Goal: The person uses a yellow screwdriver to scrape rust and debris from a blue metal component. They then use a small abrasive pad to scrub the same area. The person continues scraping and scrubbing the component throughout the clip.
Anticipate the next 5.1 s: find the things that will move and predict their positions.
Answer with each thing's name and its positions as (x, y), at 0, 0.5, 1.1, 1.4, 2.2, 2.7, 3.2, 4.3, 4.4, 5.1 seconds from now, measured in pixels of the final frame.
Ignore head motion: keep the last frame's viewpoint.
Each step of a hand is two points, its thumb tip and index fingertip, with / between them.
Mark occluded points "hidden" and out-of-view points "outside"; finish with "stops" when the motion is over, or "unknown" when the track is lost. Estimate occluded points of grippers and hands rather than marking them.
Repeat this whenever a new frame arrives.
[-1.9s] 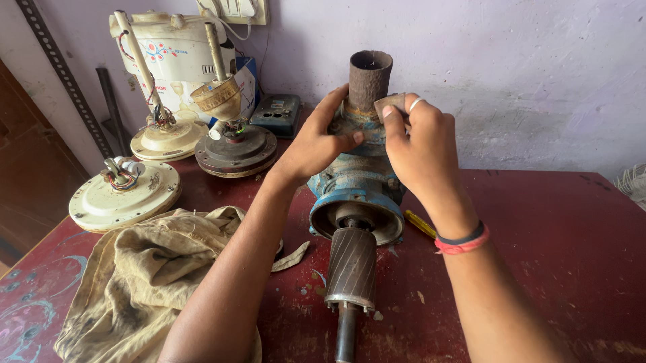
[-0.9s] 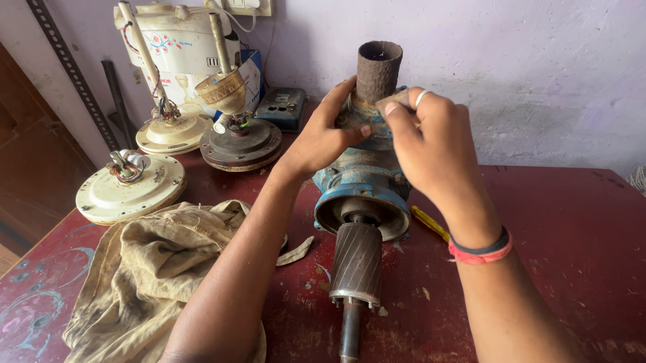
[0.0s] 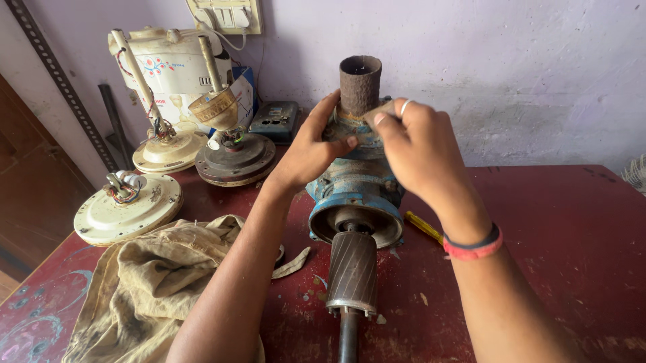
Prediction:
blue metal pump with rotor: (356, 186) (355, 185) (355, 185) (354, 184) (353, 185) (355, 186) (342, 182) (358, 185) stops
small piece of sandpaper: (380, 113) (379, 109) (380, 106) (375, 110) (371, 112) (419, 95) (367, 98) (375, 105) (376, 104) (394, 111)
left hand: (355, 140)/(336, 89) (355, 142)/(339, 90) (353, 142)/(341, 91) (351, 141)/(339, 89) (354, 143)/(339, 89) (357, 142)/(343, 92) (326, 108)/(313, 83) (358, 113)/(352, 108) (358, 113)/(353, 110) (358, 110)/(351, 96)
right hand: (379, 114)/(373, 116) (381, 108)/(376, 114) (384, 105)/(376, 111) (380, 111)/(381, 125) (378, 111)/(371, 115) (444, 83)/(426, 94) (368, 108)/(373, 101) (384, 111)/(402, 92) (381, 111)/(402, 82) (371, 110)/(387, 96)

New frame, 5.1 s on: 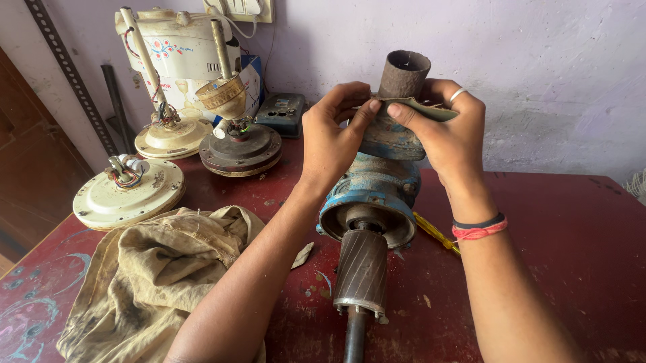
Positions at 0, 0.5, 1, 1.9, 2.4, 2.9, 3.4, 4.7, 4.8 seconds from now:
small piece of sandpaper: (414, 106) (420, 108) (413, 105) (425, 104) (432, 107) (446, 108) (435, 94) (434, 105) (433, 105)
left hand: (376, 103)/(368, 89) (374, 113)/(373, 90) (369, 124)/(375, 87) (393, 111)/(372, 97) (380, 118)/(368, 97) (387, 120)/(369, 97) (402, 151)/(366, 97) (401, 144)/(377, 96) (402, 145)/(376, 97)
right hand: (390, 103)/(407, 90) (403, 104)/(416, 88) (391, 109)/(422, 100) (402, 103)/(421, 94) (397, 106)/(410, 93) (413, 110)/(425, 93) (412, 107)/(454, 94) (414, 121)/(430, 109) (411, 122)/(436, 113)

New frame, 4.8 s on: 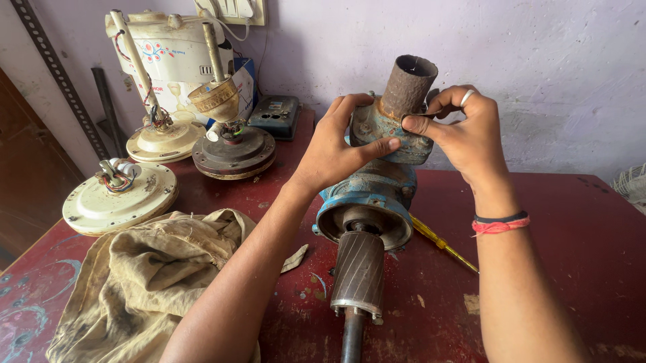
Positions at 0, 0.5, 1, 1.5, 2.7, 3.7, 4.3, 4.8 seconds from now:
small piece of sandpaper: (429, 107) (425, 116) (433, 114) (442, 107) (420, 113) (414, 124) (407, 124) (421, 113)
left hand: (399, 146)/(373, 99) (397, 146)/(373, 99) (398, 147)/(373, 99) (397, 149)/(375, 100) (395, 147)/(373, 97) (395, 149)/(373, 98) (389, 148)/(368, 98) (385, 148)/(364, 100)
right hand: (407, 124)/(432, 115) (406, 130)/(429, 120) (418, 129)/(437, 117) (417, 127)/(439, 115) (408, 122)/(440, 117) (410, 129)/(416, 115) (403, 125)/(412, 117) (404, 121)/(413, 109)

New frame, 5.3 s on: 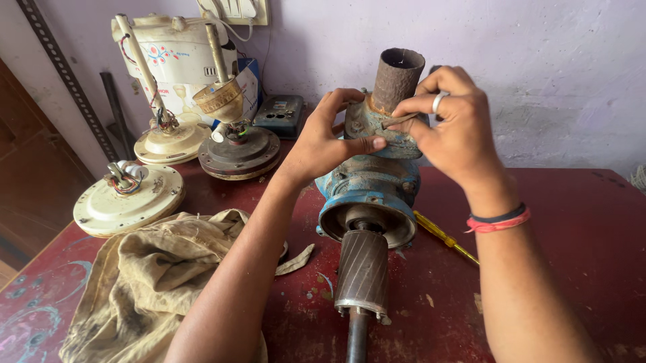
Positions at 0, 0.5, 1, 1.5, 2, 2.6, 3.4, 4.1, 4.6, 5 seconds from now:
small piece of sandpaper: (402, 120) (424, 110) (411, 117) (473, 84) (451, 99) (421, 96) (422, 109) (413, 112) (411, 104) (411, 111)
left hand: (387, 145)/(364, 95) (384, 146)/(364, 99) (386, 145)/(362, 95) (380, 147)/(358, 97) (371, 147)/(355, 99) (375, 147)/(359, 97) (376, 148)/(361, 98) (370, 149)/(354, 98) stops
right hand: (403, 121)/(406, 112) (403, 116)/(413, 107) (408, 118)/(414, 112) (450, 81)/(464, 78) (451, 85)/(457, 64) (416, 86)/(447, 66) (420, 99)/(420, 89) (420, 131)/(411, 99) (413, 132)/(398, 104) (410, 142)/(392, 99)

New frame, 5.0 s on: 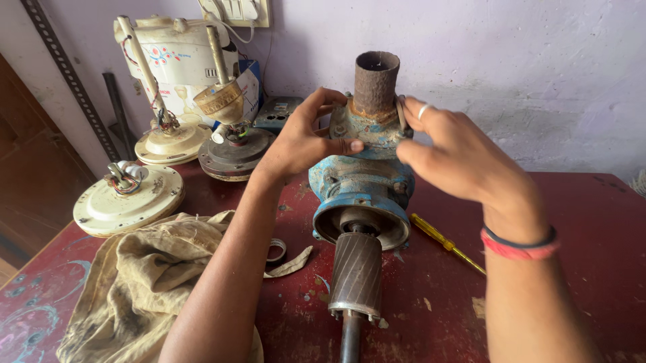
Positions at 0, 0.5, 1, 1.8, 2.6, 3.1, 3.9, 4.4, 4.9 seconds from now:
small piece of sandpaper: (402, 114) (403, 104) (405, 111) (441, 220) stops
yellow screwdriver: (448, 245) (448, 245) (448, 245) (448, 245) (454, 222) (524, 76) hidden (385, 142) (344, 146)
left hand: (363, 150)/(346, 99) (365, 149)/(346, 101) (365, 148)/(346, 100) (371, 150)/(355, 101) (370, 149)/(353, 99) (371, 147)/(354, 97) (369, 141)/(353, 89) (374, 141)/(355, 85) (380, 162)/(356, 87)
right hand: (404, 145)/(387, 102) (395, 149)/(389, 104) (413, 134)/(412, 113) (457, 196)/(460, 189) (447, 181)/(448, 188) (631, 53)/(577, 66) (425, 110)/(425, 120) (431, 111)/(435, 119) (429, 111)/(434, 115)

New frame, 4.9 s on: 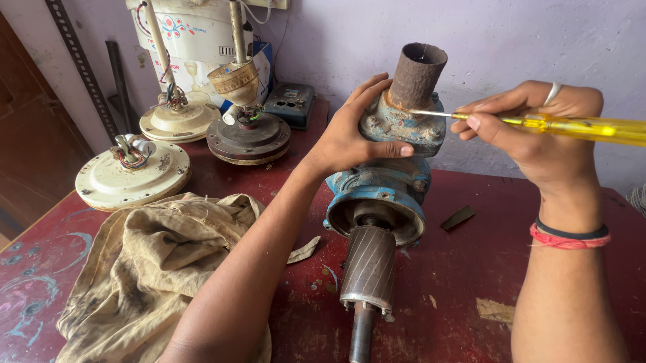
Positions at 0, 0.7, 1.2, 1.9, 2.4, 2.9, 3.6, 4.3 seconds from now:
yellow screwdriver: (545, 124) (504, 136) (488, 140) (413, 165) (399, 153) (505, 104) (384, 30) (311, 79)
left hand: (409, 158)/(389, 80) (412, 157)/(389, 80) (415, 160)/(393, 81) (407, 146)/(396, 86) (409, 147)/(398, 87) (423, 151)/(400, 82) (383, 83)/(383, 90) (377, 95)/(379, 93)
right hand: (471, 111)/(475, 116) (440, 127)/(443, 122) (428, 127)/(434, 132) (398, 124)/(408, 134) (392, 123)/(402, 129) (477, 90)/(490, 89) (440, 96)/(450, 96) (448, 114)/(459, 93)

